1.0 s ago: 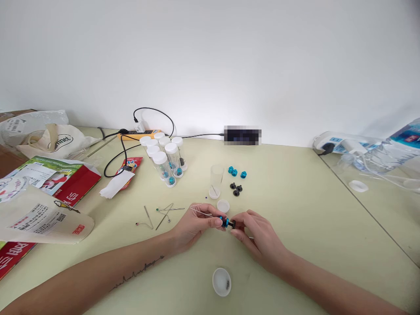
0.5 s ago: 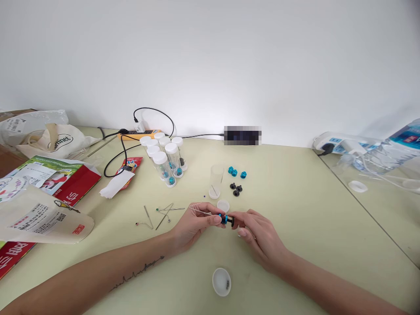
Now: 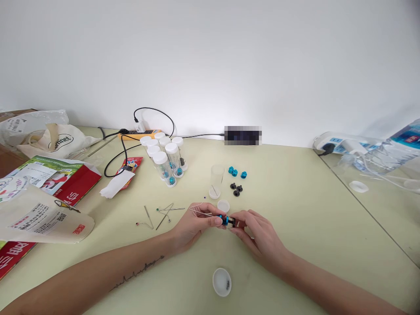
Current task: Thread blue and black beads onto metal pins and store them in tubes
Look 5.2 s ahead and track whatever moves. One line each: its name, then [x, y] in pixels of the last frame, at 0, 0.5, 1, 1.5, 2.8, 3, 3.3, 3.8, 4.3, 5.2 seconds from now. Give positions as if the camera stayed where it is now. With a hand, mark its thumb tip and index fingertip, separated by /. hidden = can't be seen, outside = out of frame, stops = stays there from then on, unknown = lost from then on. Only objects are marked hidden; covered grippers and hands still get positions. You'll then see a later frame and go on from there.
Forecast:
right hand: [235, 226]/[231, 225] [238, 227]/[240, 239] [236, 224]/[231, 224] [235, 226]/[232, 226] [235, 226]/[230, 222] [235, 227]/[231, 221] [235, 226]/[233, 222] [236, 223]/[232, 223] [244, 229]/[228, 215] [246, 228]/[230, 210]

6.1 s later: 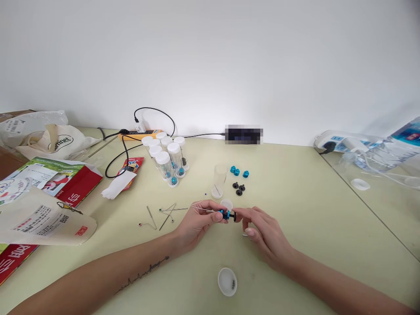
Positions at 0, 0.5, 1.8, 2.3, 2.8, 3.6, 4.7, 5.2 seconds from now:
left hand: [224, 214]/[224, 210] [225, 216]/[226, 211] [227, 222]/[228, 215] stops
right hand: [250, 228]/[233, 212] [248, 225]/[234, 215] [239, 226]/[235, 216] [240, 224]/[235, 221] [239, 224]/[235, 219] [242, 222]/[235, 220] [239, 224]/[236, 225] [240, 221]/[233, 223]

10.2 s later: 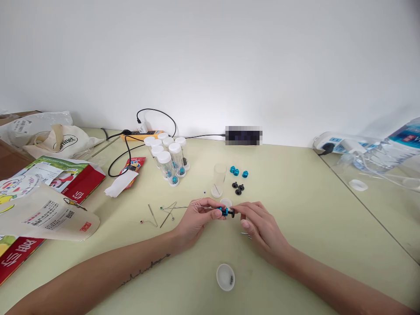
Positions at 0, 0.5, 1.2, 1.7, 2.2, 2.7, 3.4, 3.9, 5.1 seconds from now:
right hand: [243, 218]/[230, 210] [245, 220]/[229, 208] [245, 220]/[230, 208] [246, 222]/[230, 207] stops

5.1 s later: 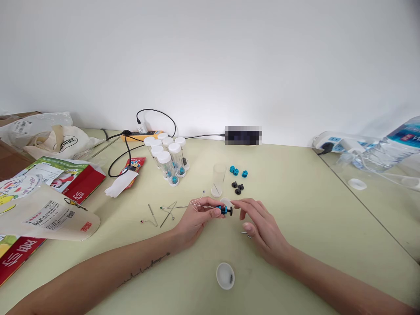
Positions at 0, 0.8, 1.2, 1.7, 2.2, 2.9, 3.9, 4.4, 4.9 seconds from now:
metal pin assembly with blue bead and black knob: [224, 209] [224, 211] [224, 210] [224, 210] [224, 209] [224, 209] [227, 218] stops
left hand: [223, 211]/[223, 206] [223, 211]/[223, 207] [223, 212]/[223, 207] [223, 211]/[223, 206] [223, 211]/[223, 206] [222, 211]/[223, 206] [227, 219]/[227, 213] stops
right hand: [245, 223]/[229, 205] [245, 224]/[228, 205] [244, 224]/[228, 205] [244, 222]/[228, 205] [243, 224]/[228, 204] [244, 224]/[228, 207] [236, 225]/[232, 219] [235, 222]/[232, 223] [235, 223]/[232, 216]

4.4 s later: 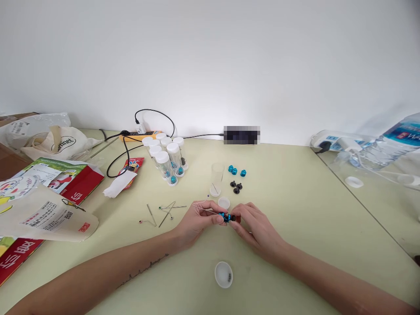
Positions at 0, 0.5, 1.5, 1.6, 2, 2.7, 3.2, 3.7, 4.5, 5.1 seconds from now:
metal pin assembly with blue bead and black knob: [226, 217] [225, 216] [226, 210] [226, 210] [223, 208] [226, 211] stops
left hand: [225, 219]/[226, 213] [226, 216]/[226, 210] [226, 214]/[225, 208] [226, 214]/[225, 208] [222, 210]/[222, 205] [225, 214]/[225, 207] stops
right hand: [233, 221]/[230, 222] [233, 222]/[230, 215] [241, 209]/[231, 212] [242, 211]/[230, 210] [239, 221]/[229, 207] [236, 218]/[230, 212] [247, 213]/[234, 210] [245, 214]/[233, 210] stops

